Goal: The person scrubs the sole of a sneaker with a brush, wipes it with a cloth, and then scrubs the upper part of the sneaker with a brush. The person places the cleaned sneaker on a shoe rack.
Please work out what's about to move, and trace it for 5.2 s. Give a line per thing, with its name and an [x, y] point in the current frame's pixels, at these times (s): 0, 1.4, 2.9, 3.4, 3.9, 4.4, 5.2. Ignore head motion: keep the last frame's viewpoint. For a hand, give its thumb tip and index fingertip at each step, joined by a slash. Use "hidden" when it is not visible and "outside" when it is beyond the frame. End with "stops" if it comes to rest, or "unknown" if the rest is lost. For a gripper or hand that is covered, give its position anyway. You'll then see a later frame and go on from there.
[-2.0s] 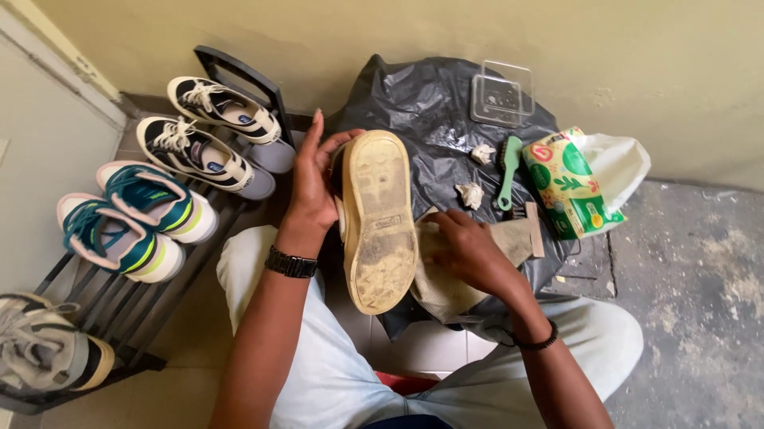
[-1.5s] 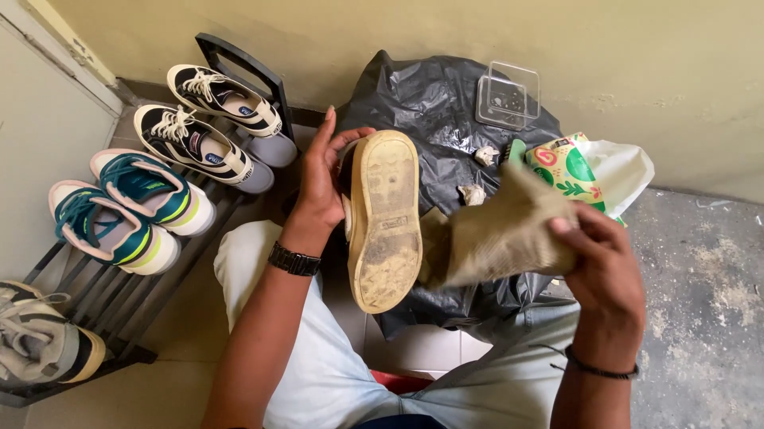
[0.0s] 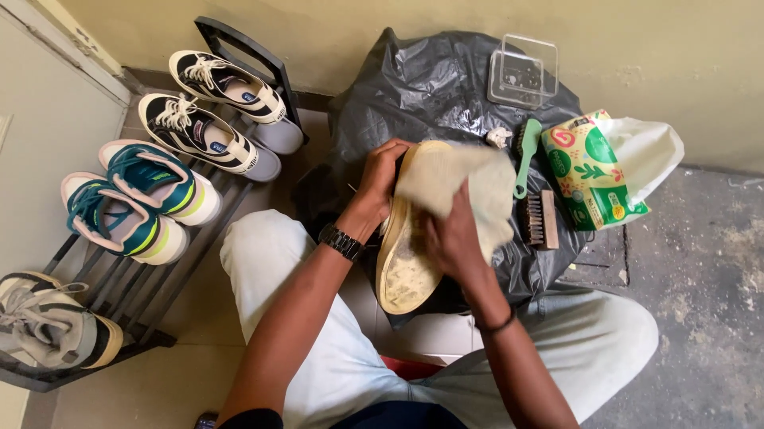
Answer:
grey, white and black sneaker: [408, 232] [411, 234] [412, 223] [418, 238] [458, 257] [475, 235] [474, 179]
beige cloth: [463, 188] [450, 193] [455, 245] [456, 175] [502, 198] stops
left hand: [407, 145]/[417, 145] [405, 149]/[412, 148] [406, 157]/[416, 156] [408, 146]/[416, 147] [467, 206]/[483, 187] [529, 358]/[568, 358] [462, 204]/[454, 153]
right hand: [426, 212]/[423, 184] [425, 201]/[435, 166] [436, 311]/[425, 286] [442, 208]/[457, 158] [518, 209]/[507, 231] [505, 261]/[494, 215] [481, 207]/[492, 173]

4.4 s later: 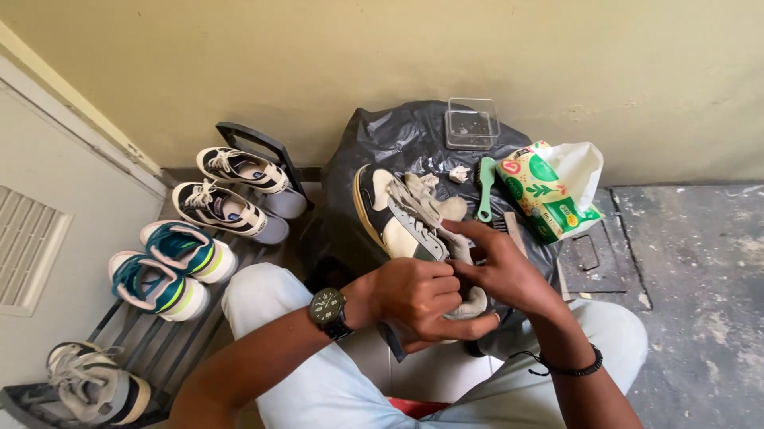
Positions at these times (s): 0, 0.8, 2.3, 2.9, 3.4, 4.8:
grey, white and black sneaker: [408, 232] [424, 206] [108, 295] [117, 328] [120, 339] [120, 339]
grey, white and black sneaker: [98, 384] [98, 384] [98, 384] [98, 384] [98, 384] [56, 301]
left hand: [457, 318]/[493, 317] [417, 223]/[405, 184] [83, 326]/[20, 321] [72, 346]/[50, 351] [55, 379]/[33, 374] [35, 392]/[7, 400]
right hand: [453, 260]/[440, 225] [444, 229]/[446, 199] [110, 309]/[100, 279] [92, 324]/[84, 311] [118, 328]/[111, 328] [51, 375]/[95, 327]

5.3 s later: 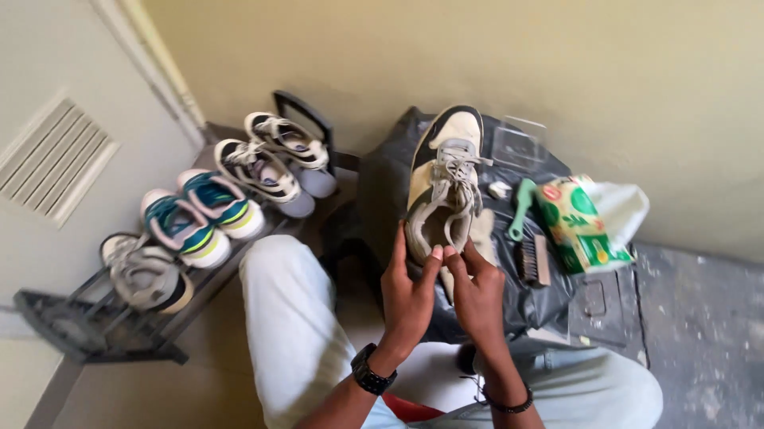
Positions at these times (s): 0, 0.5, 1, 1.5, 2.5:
grey, white and black sneaker: [445, 185] [483, 202] [458, 196] [470, 202] [479, 231]
beige cloth: [477, 232] [477, 232] [500, 245] [555, 237] [576, 237]
left hand: [437, 251]/[404, 221] [473, 245]/[448, 221] [442, 236]/[423, 218] [458, 231]/[438, 215] [513, 201]/[490, 183]
right hand: [451, 250]/[445, 249] [507, 259]/[501, 240] [483, 269]/[492, 260] [594, 250]/[613, 235] [496, 249]/[496, 248]

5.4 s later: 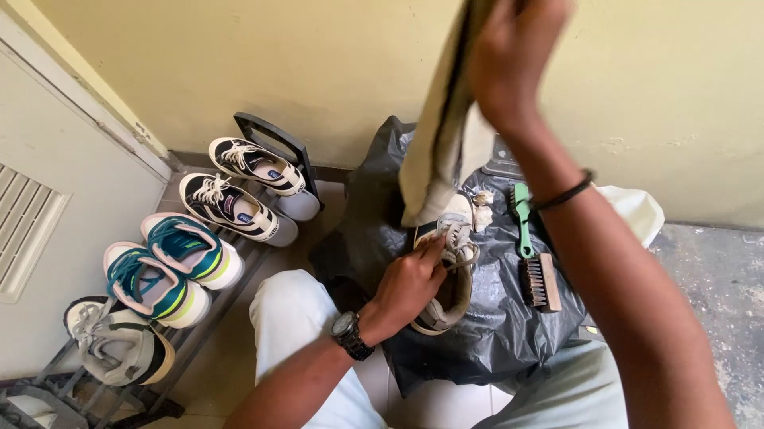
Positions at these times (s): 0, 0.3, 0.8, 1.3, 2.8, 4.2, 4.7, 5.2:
grey, white and black sneaker: [448, 262] [446, 267] [449, 265] [464, 272] [455, 273] [452, 270] [463, 283] [484, 287]
beige cloth: [444, 119] [389, 186] [402, 194] stops
wooden scrub brush: [543, 282] [543, 282] [543, 282] [548, 283] [528, 129] [523, 126] [535, 240] [580, 277]
left hand: [441, 264]/[446, 236] [441, 265]/[444, 238] [441, 266]/[444, 231] [448, 285]/[441, 257] [451, 284]/[436, 250] [451, 279]/[435, 251] [460, 293]/[442, 258] [506, 348]/[475, 342]
right hand: outside [421, 152]/[416, 145] [510, 205]/[504, 187] [553, 267]/[560, 275] [527, 142]/[537, 122] [530, 144]/[534, 123] [532, 245]/[544, 225] [565, 278]/[569, 248]

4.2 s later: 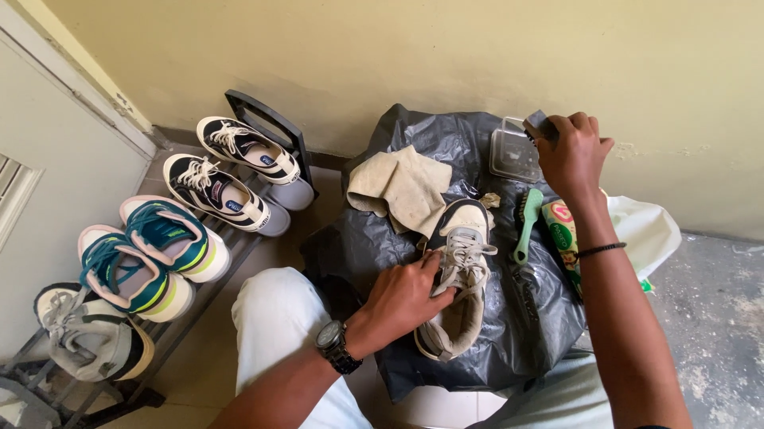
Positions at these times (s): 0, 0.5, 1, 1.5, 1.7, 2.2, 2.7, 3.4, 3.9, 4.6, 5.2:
grey, white and black sneaker: [456, 278] [468, 295] [491, 301] [487, 301] [478, 304] [480, 311] [479, 316] stops
wooden scrub brush: [541, 127] [553, 258] [607, 306] [588, 321] [609, 325] [592, 413] [521, 403] [531, 399] outside outside outside
left hand: [454, 288]/[438, 255] [465, 306]/[447, 266] [510, 366]/[477, 358] [519, 365]/[482, 345] [502, 354]/[468, 333] [463, 317]/[438, 325] [471, 322]/[438, 347] [467, 326]/[429, 349] [466, 327]/[429, 356] [470, 333]/[428, 358] [464, 329]/[427, 354]
right hand: [543, 145]/[550, 124] [542, 256]/[555, 235] [575, 293]/[581, 262] [559, 297]/[572, 267] [564, 300]/[576, 265] [554, 347]/[545, 333] [516, 348]/[491, 341] [486, 373]/[494, 342] outside/[484, 390] outside/[467, 384] [485, 412]/[486, 364]

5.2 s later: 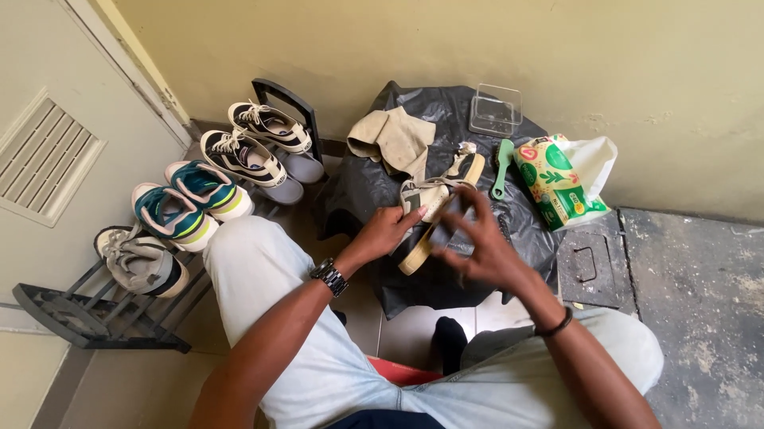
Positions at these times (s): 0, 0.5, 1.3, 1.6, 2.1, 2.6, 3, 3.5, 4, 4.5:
wooden scrub brush: [451, 229] [450, 223] [444, 237] [475, 204] [471, 212] [466, 208] [446, 236] [436, 241] [443, 234] [450, 217]
right hand: [432, 255]/[433, 219] [435, 246]/[438, 206] [422, 260]/[426, 220] [449, 214]/[461, 181] [449, 217]/[462, 185] [446, 216]/[456, 183] [425, 248]/[432, 209] [420, 253]/[423, 217] [425, 251]/[426, 214] [432, 235]/[435, 199]

